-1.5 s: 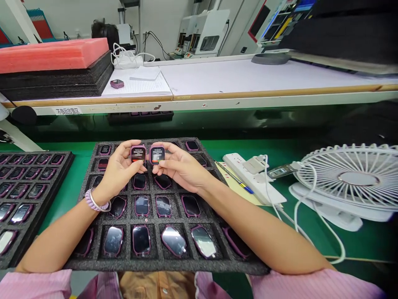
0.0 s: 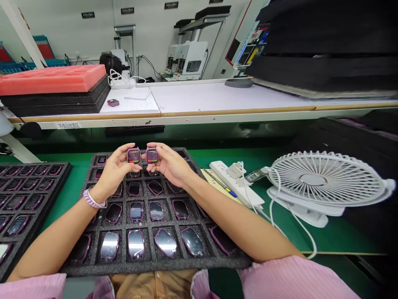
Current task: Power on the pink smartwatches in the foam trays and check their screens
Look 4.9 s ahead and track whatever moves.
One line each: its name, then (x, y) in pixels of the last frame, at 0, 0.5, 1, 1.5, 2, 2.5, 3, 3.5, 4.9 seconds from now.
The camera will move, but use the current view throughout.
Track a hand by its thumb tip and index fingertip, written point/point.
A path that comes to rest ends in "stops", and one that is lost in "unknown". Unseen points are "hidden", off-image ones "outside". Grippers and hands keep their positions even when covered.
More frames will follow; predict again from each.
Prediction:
pink smartwatch: (134, 155) (125, 96) (115, 78) (118, 100) (126, 129) (122, 132) (115, 130) (111, 128) (131, 158)
pink smartwatch: (152, 155) (156, 96) (158, 84) (150, 104) (149, 127) (158, 126) (159, 132) (160, 136) (149, 159)
left hand: (137, 166)/(134, 145) (138, 115)/(126, 75) (133, 98)/(116, 54) (137, 109)/(122, 81) (133, 132)/(129, 114) (126, 139)/(122, 114) unknown
right hand: (152, 147)/(147, 146) (151, 100)/(147, 81) (154, 100)/(146, 65) (150, 113)/(142, 89) (146, 132)/(142, 116) (161, 130)/(154, 113) unknown

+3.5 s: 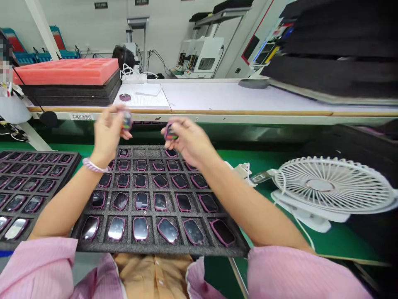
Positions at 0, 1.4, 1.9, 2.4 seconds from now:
pink smartwatch: (126, 120) (139, 152) stops
pink smartwatch: (170, 131) (155, 154) (155, 154) hidden
pink smartwatch: (170, 153) (170, 153) (169, 151) (162, 142)
right hand: (170, 125)/(171, 124) (170, 149)/(173, 152) (166, 153)/(167, 151) (162, 141)/(166, 140)

